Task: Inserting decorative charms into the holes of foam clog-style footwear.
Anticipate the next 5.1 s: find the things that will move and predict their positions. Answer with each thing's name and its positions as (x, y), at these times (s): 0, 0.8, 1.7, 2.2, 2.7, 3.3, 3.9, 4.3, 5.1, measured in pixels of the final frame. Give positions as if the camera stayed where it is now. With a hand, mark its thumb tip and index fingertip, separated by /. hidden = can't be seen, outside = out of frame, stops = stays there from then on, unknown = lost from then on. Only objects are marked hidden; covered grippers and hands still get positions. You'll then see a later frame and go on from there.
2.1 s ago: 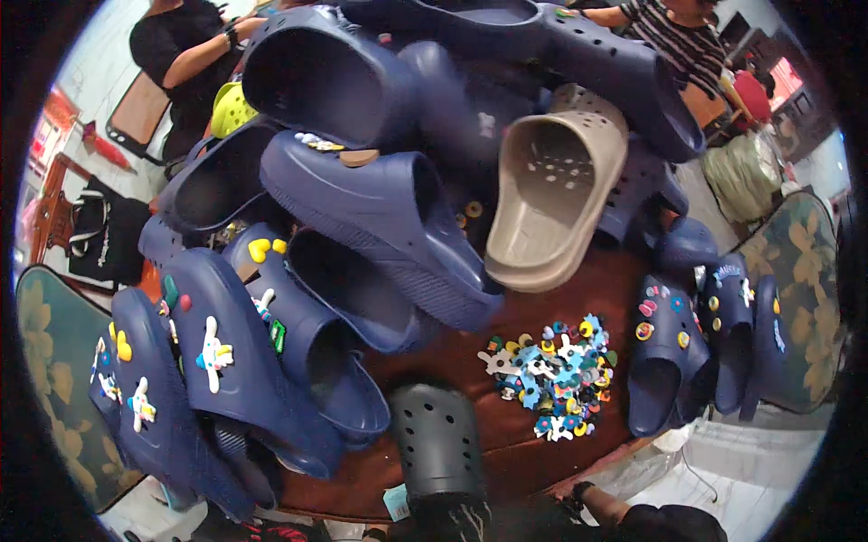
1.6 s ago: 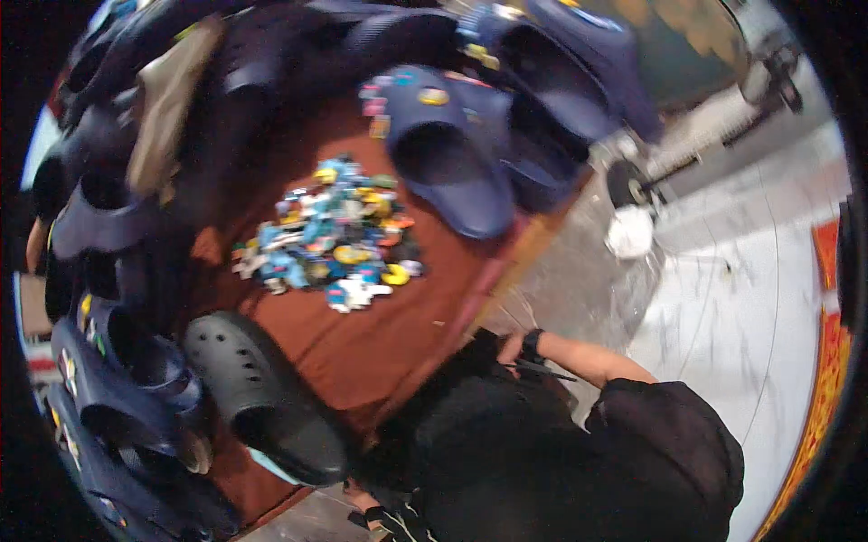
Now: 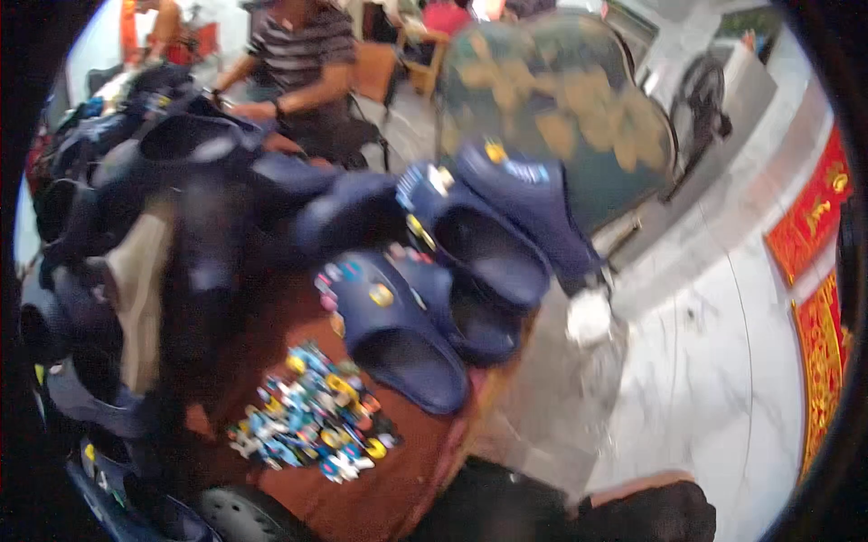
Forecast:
black foam clog: (251, 519) (251, 519) (251, 519) (251, 519) (251, 519) outside (325, 523) (321, 521) (317, 536)
left hand: (352, 515)/(344, 511) (285, 516)/(281, 513) outside outside outside outside (315, 541)/(262, 522) outside/(265, 527) outside/(255, 536)
right hand: (541, 456)/(546, 443) (472, 482)/(459, 479) outside outside outside (327, 449)/(319, 443) (269, 533)/(261, 532) (288, 529)/(278, 534) (278, 523)/(272, 527)

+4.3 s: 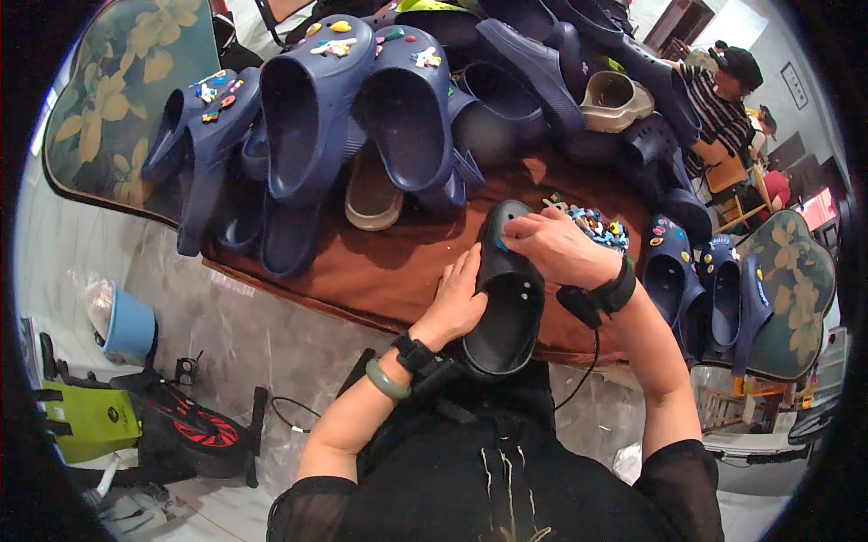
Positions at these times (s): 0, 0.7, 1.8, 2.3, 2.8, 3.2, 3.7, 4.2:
left hand: (481, 295)/(474, 244) (471, 286)/(493, 230) (479, 287)/(501, 236) (482, 299)/(483, 236) (490, 304)/(478, 236) (490, 305)/(477, 237) (479, 299)/(490, 229) (473, 301)/(483, 229)
right hand: (527, 258)/(514, 250) (514, 250)/(502, 247) (616, 451)/(607, 442) (508, 251)/(501, 240) (511, 240)/(508, 236) (526, 263)/(516, 254) (568, 246)/(562, 234) (585, 305)/(585, 288)

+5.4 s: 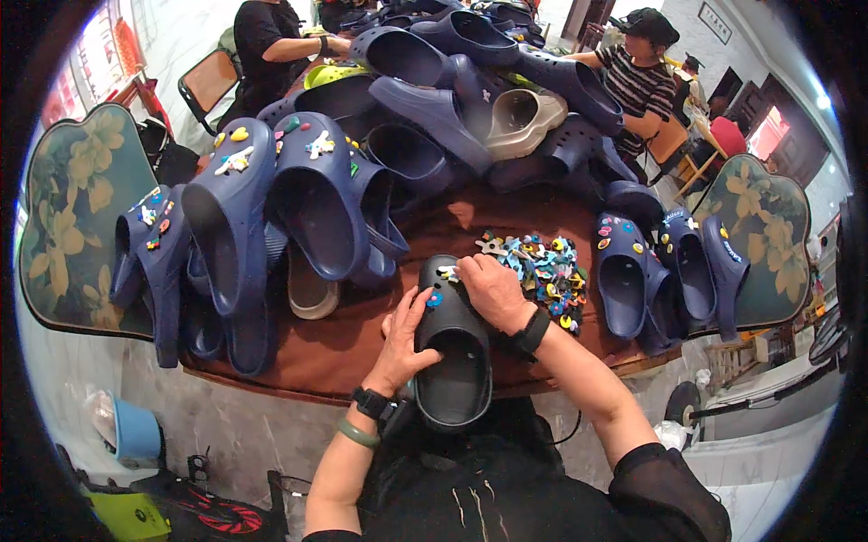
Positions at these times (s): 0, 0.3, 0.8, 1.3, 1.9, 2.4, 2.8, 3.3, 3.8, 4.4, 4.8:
cream and pink charm: hidden hidden hidden hidden hidden (525, 310) (518, 307) (483, 313) (476, 325) stops
right hand: (460, 274)/(463, 267) (457, 287)/(461, 274) (459, 282)/(454, 274) (450, 279)/(451, 267) (450, 287)/(439, 254) (534, 288)/(535, 283) (516, 312)/(525, 304) (483, 322)/(484, 313) (487, 361)/(475, 331) (483, 352)/(474, 328) (535, 325)/(537, 316)

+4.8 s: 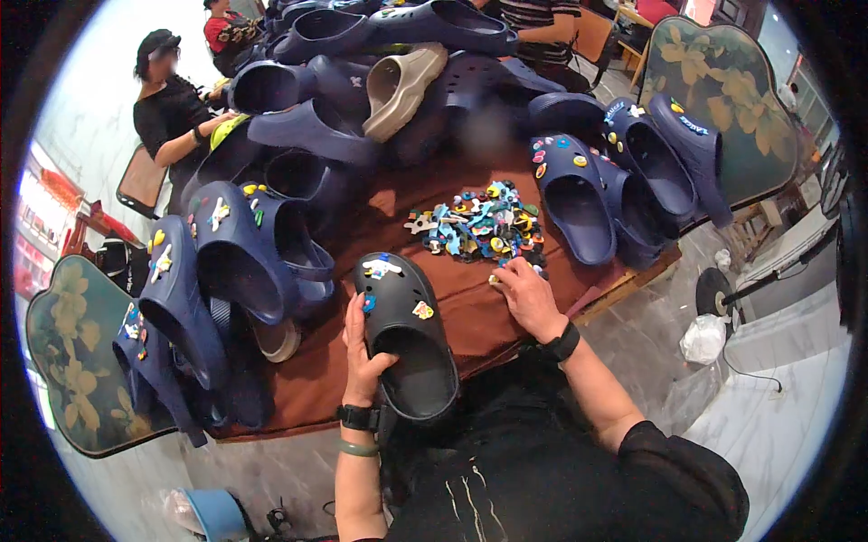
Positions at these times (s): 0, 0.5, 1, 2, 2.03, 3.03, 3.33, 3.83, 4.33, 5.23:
small round cream charm: (494, 279) (419, 293) stops
small lavender heart charm: hidden hidden hidden hidden hidden (413, 290) (373, 290) (442, 276) stops
left hand: (392, 361)/(363, 300) (396, 359)/(366, 296) (400, 359)/(368, 295) (389, 359)/(359, 297) (389, 359)/(359, 297) (405, 357)/(367, 294) (412, 353)/(370, 293) (417, 350)/(376, 295) (358, 315)/(352, 297) (343, 303)/(346, 307)
right hand: (499, 283)/(498, 273) (425, 293)/(427, 286) (424, 297)/(438, 297) (460, 283)/(462, 281) (475, 275)/(474, 275) (429, 289)/(421, 278) (387, 286)/(381, 283) (401, 290)/(383, 286) (412, 285)/(389, 290) (482, 292)/(471, 272)

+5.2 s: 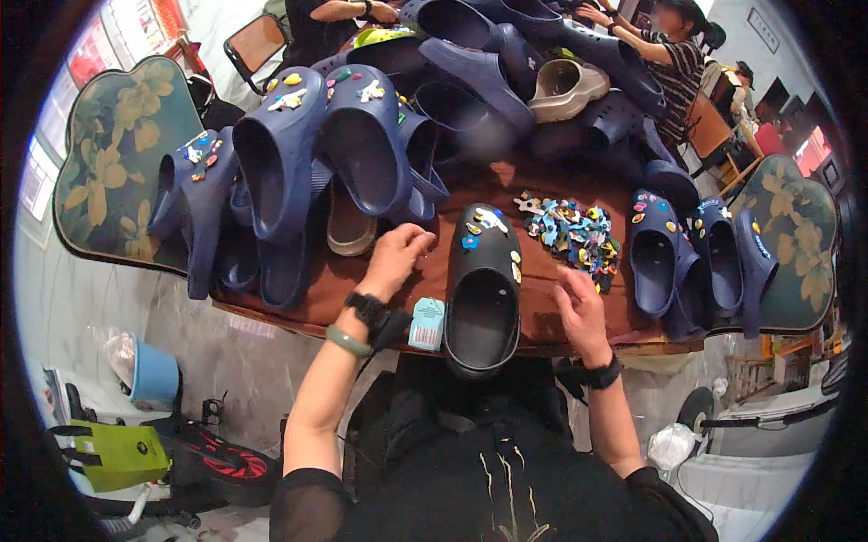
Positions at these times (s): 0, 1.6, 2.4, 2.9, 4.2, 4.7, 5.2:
black foam clog: (483, 290) (318, 177) (214, 148) (206, 149) stops
beige foam clog: (567, 89) (567, 89) (567, 89) (567, 89) (589, 169) (470, 322) (480, 314)
left hand: (430, 236)/(429, 241) (271, 213)/(279, 201) (173, 186)/(157, 168) (424, 352)/(404, 292) (428, 339)/(397, 272) (418, 325)/(446, 285) (454, 334)/(444, 278)
right hand: (557, 290)/(558, 269) (544, 326)/(543, 313) (534, 319)/(537, 304) (574, 116)/(605, 131) (585, 255)/(585, 217) (542, 293)/(542, 290) (543, 246)/(552, 231)

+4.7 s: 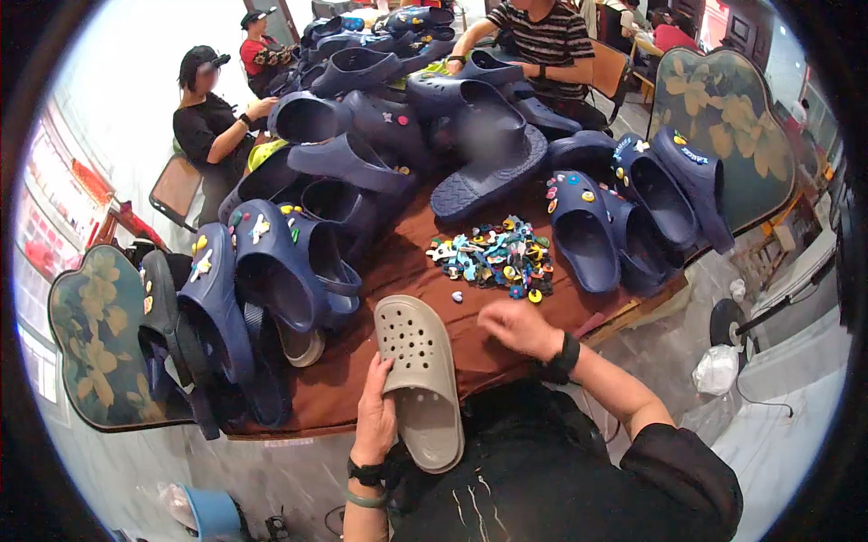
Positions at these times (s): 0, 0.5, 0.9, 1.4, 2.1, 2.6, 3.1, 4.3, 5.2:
blue and white lettering charm: hidden hidden (461, 262) (441, 315) (433, 334) (429, 331) (454, 316) (443, 334) (443, 334)
left hand: (385, 399)/(389, 359) (420, 393)/(392, 350) (420, 391)/(392, 350) (417, 392)/(392, 351) (419, 396)/(393, 351) (420, 396)/(393, 352) (420, 398)/(397, 353) (413, 396)/(396, 355) (421, 394)/(398, 351)
right hand: (483, 324)/(483, 321) (473, 277)/(474, 261) (473, 271)/(472, 257) (457, 322)/(446, 313) (461, 352)/(441, 335) (455, 348)/(443, 328) (476, 328)/(464, 314) (510, 242)/(497, 235) (441, 311)/(422, 316)

